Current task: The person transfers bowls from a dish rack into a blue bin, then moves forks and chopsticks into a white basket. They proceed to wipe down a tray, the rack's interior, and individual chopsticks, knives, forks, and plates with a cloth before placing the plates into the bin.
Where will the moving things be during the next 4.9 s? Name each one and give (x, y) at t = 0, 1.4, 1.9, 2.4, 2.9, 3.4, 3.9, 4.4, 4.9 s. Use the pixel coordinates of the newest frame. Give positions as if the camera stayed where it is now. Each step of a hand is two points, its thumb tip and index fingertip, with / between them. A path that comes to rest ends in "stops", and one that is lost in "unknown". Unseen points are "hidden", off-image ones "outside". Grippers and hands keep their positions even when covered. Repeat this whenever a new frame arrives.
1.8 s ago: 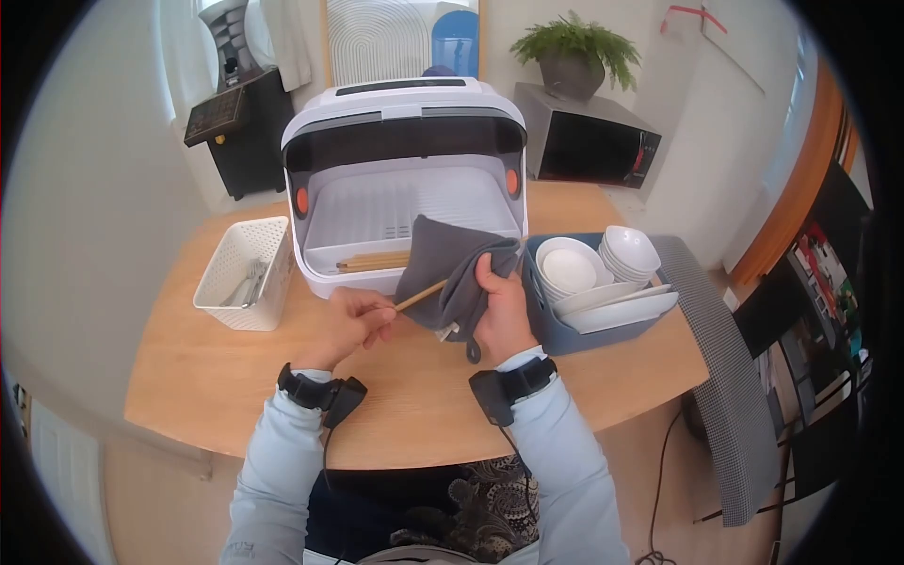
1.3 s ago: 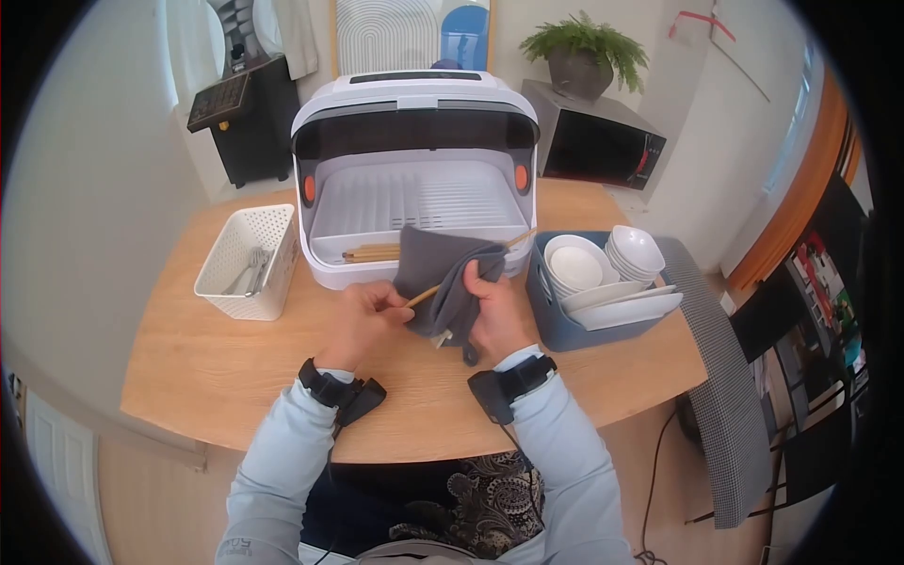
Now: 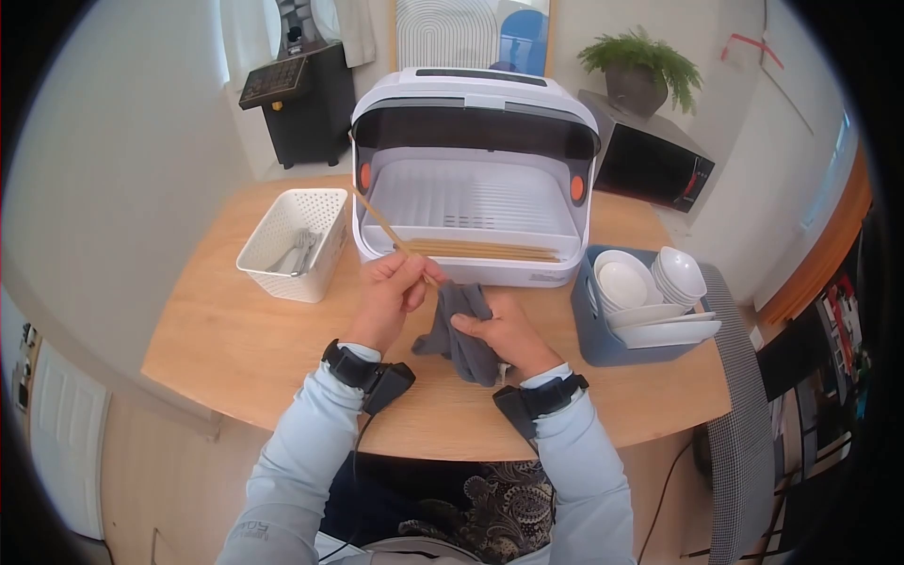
gray cloth: (460, 331) (471, 332) (473, 327) (472, 327) (474, 321) (471, 291) (522, 276) (519, 279) (509, 283)
wooden chopstick: (397, 240) (473, 240) hidden hidden hidden hidden hidden hidden hidden
silver table knife: hidden hidden hidden (282, 253) (247, 266) (436, 234) (490, 284) (486, 286) (482, 301)
left hand: (416, 253)/(432, 271) (425, 247)/(444, 237) (388, 236)/(382, 234) (278, 275)/(270, 270) (206, 254)/(200, 263) (356, 264)/(375, 261) (441, 294)/(450, 297) (430, 294)/(436, 305) (442, 308)/(442, 324)
right hand: (456, 322)/(451, 301) (468, 303)/(465, 302) (472, 297)/(477, 298) (472, 298)/(473, 298) (483, 284)/(479, 289) (513, 266)/(490, 263) (557, 261)/(545, 249) (553, 259)/(547, 253) (546, 263)/(534, 250)

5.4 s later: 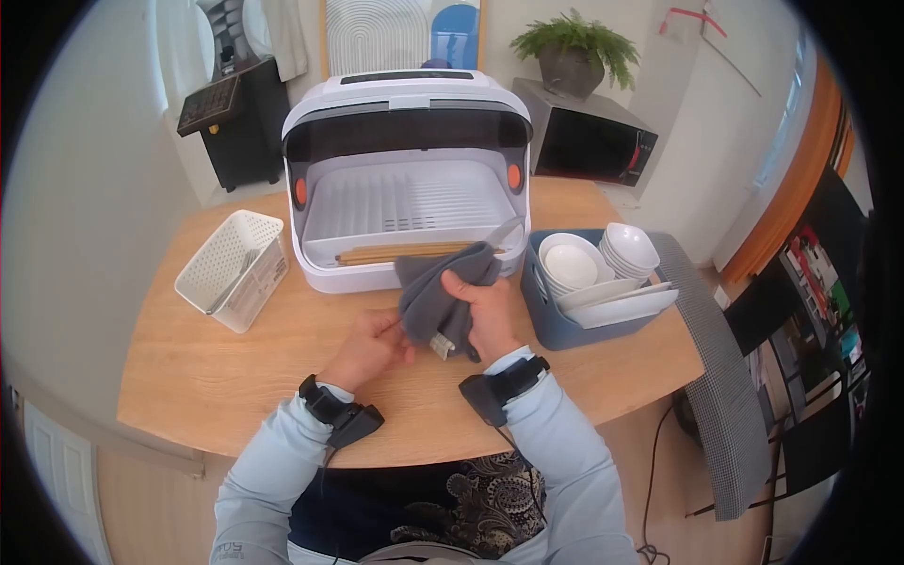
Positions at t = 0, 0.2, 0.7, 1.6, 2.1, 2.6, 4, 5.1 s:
gray cloth: (438, 294) (420, 313) (410, 354) (423, 307) (449, 300) (443, 302) (420, 333) (422, 332)
silver table knife: (477, 254) (458, 254) (366, 282) (390, 282) (423, 318) (368, 241) hidden hidden
left hand: (407, 322)/(415, 335) (406, 318)/(417, 328) (385, 293)/(400, 302) (390, 302)/(393, 325) (402, 348)/(404, 357) (326, 282)/(328, 285) (220, 287)/(218, 286) (371, 257)/(367, 254)
right hand: (448, 272)/(449, 263) (419, 293)/(420, 284) (399, 345)/(390, 323) (426, 285)/(424, 277) (458, 269)/(460, 260) (454, 269)/(456, 261) (410, 310)/(411, 303) (411, 308)/(413, 304)

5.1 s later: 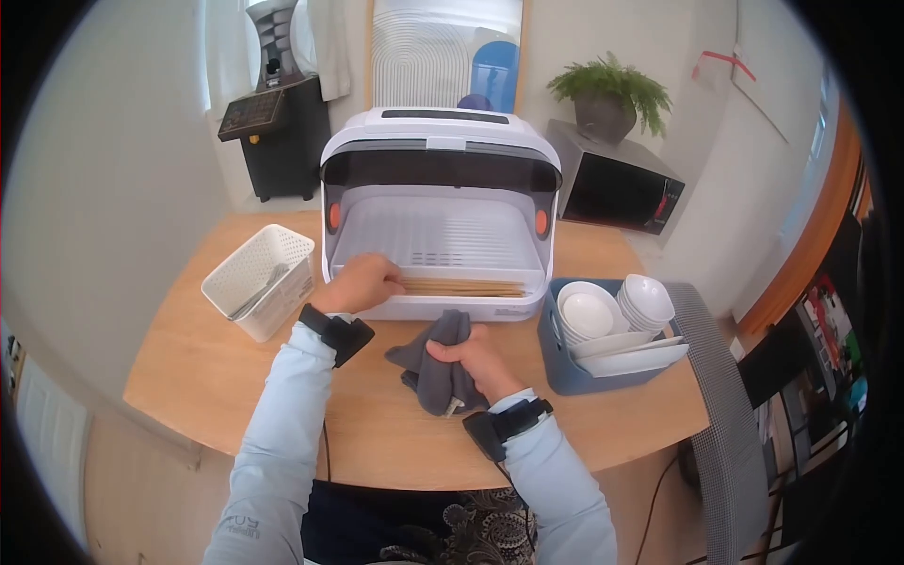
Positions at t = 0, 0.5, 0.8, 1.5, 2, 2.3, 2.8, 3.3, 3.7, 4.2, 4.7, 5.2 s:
gray cloth: (436, 366) (441, 353) (443, 354) (446, 353) (446, 353) (447, 351) (443, 349) (448, 348) (449, 350) (453, 354) (445, 347) (445, 350)
bunch of wooden chopsticks: (452, 287) (446, 287) (444, 287) (441, 288) (439, 288) (438, 285) (440, 285) (455, 284) (461, 282) (472, 279) (438, 281) (438, 281)
left hand: (396, 289)/(393, 285) (391, 278)/(386, 281) (383, 279)/(383, 273) (377, 292)/(377, 285) (373, 282)/(368, 278) (377, 280)/(373, 274) (419, 300)/(425, 295) (438, 292)/(442, 291) (447, 286)/(446, 289) (456, 290)/(460, 292) (373, 283)/(372, 278) (368, 288)/(364, 286)
right hand: (429, 342)/(431, 338) (448, 319)/(448, 316) (449, 322)/(451, 315) stops

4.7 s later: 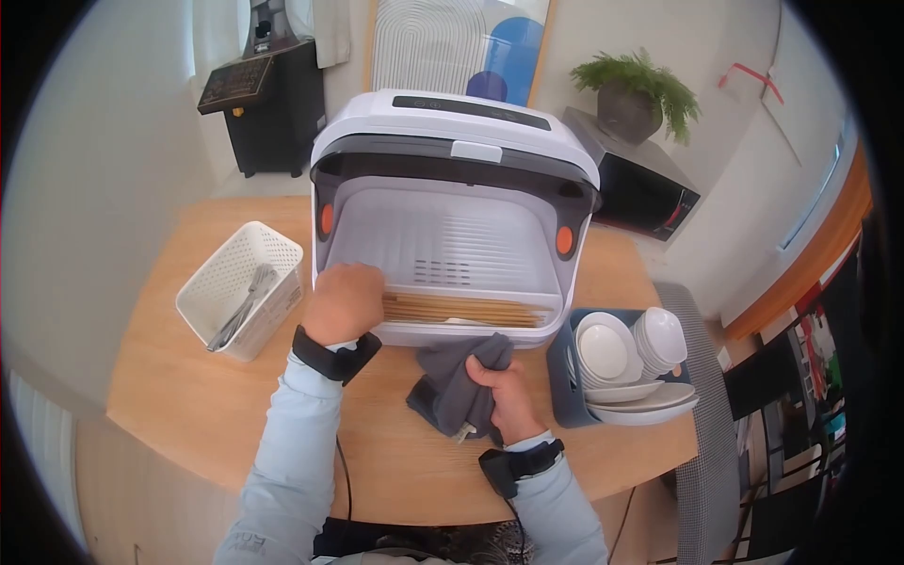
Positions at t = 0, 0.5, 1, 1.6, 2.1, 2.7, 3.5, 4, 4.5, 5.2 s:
gray cloth: (455, 384) (455, 386) (456, 386) (464, 378) (474, 370) (484, 362) (475, 367) (470, 370) stops
silver table knife: (452, 322) hidden hidden (460, 293) (519, 354) (446, 355) (337, 257) (351, 251) (376, 254) (375, 252)
left hand: (373, 305)/(372, 299) (368, 313)/(363, 308) (387, 325)/(385, 318) (389, 274)/(382, 287) (429, 383)/(429, 384) (405, 359)/(398, 363) (298, 276)/(310, 283) (334, 285)/(337, 278) (366, 271)/(363, 277) (371, 284)/(361, 279)
right hand: (469, 357)/(465, 347) (469, 358)/(464, 348) (469, 358)/(465, 349) (488, 348)/(477, 339) (511, 348)/(498, 334) (530, 339)/(513, 327) (516, 341)/(505, 329) (509, 344)/(498, 330) (506, 345)/(498, 337) (502, 346)/(494, 339)

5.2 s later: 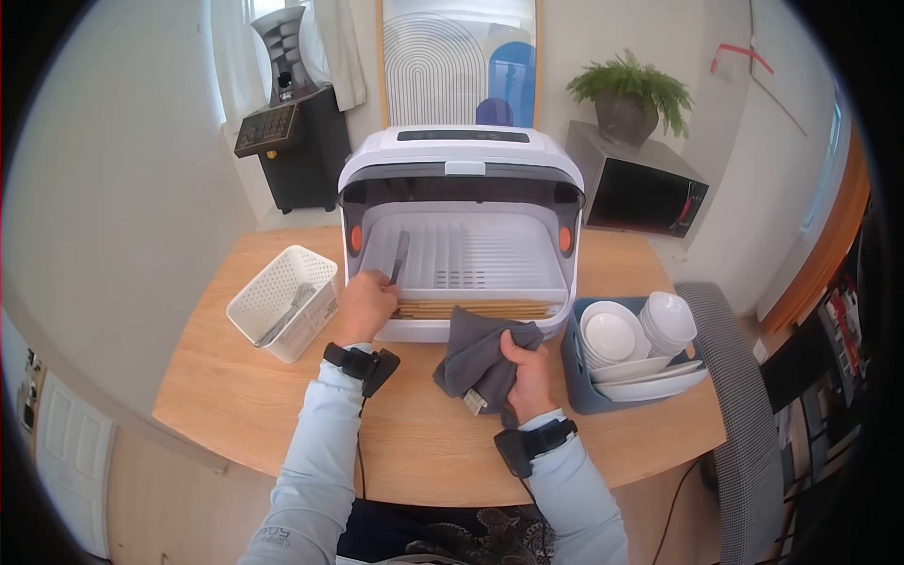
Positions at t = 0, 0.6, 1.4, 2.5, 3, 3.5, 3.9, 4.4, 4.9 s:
gray cloth: (480, 360) (465, 371) (465, 371) (465, 372) (466, 374) (468, 351) (488, 354) (511, 329) (489, 360)
silver table knife: (398, 264) (397, 264) (418, 263) stops
silver table knife: hidden hidden hidden hidden (281, 317) (455, 303) (530, 333) (469, 339) (541, 319)
left hand: (395, 290)/(387, 287) (390, 289)/(383, 287) (401, 287)/(402, 289) (354, 281)/(348, 277) (259, 329)/(258, 327) (393, 338)/(396, 341) (456, 369)/(469, 362) (411, 350)/(415, 362) (450, 370)/(456, 384)
right hand: (505, 330)/(500, 326) (477, 343)/(479, 335) (477, 342)/(478, 334) (477, 343)/(479, 332) (478, 342)/(488, 332) (510, 323)/(490, 316) (506, 331)/(495, 326) (541, 312)/(527, 304) (502, 336)/(503, 324)

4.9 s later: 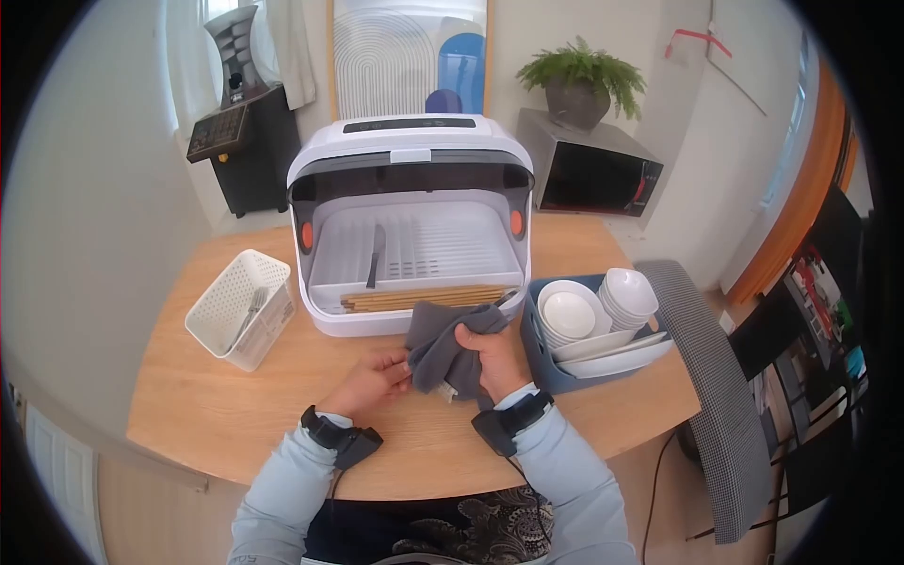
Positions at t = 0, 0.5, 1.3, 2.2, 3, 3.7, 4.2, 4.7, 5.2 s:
gray cloth: (448, 347) (437, 352) (430, 369) (414, 404) (420, 395) stops
silver table knife: (497, 302) (479, 306) (441, 284) (355, 296) (388, 248) stops
silver fork: (247, 318) (247, 318) (247, 318) (247, 318) (247, 318) hidden hidden (258, 309) (229, 286)
left hand: (410, 361)/(418, 375) (412, 359)/(421, 369) (391, 343)/(396, 352) (371, 311)/(381, 326) (388, 270)/(384, 275) (370, 256)/(350, 255) (253, 294)/(247, 294) (241, 310)/(241, 308) (217, 302)/(219, 303)
right hand: (459, 322)/(459, 310) (446, 329)/(445, 319) (426, 354)/(424, 340) (400, 394)/(395, 378) (411, 382)/(404, 367) (410, 378)/(405, 364) (411, 378)/(406, 364) (412, 379)/(406, 365) (414, 367)/(410, 357)

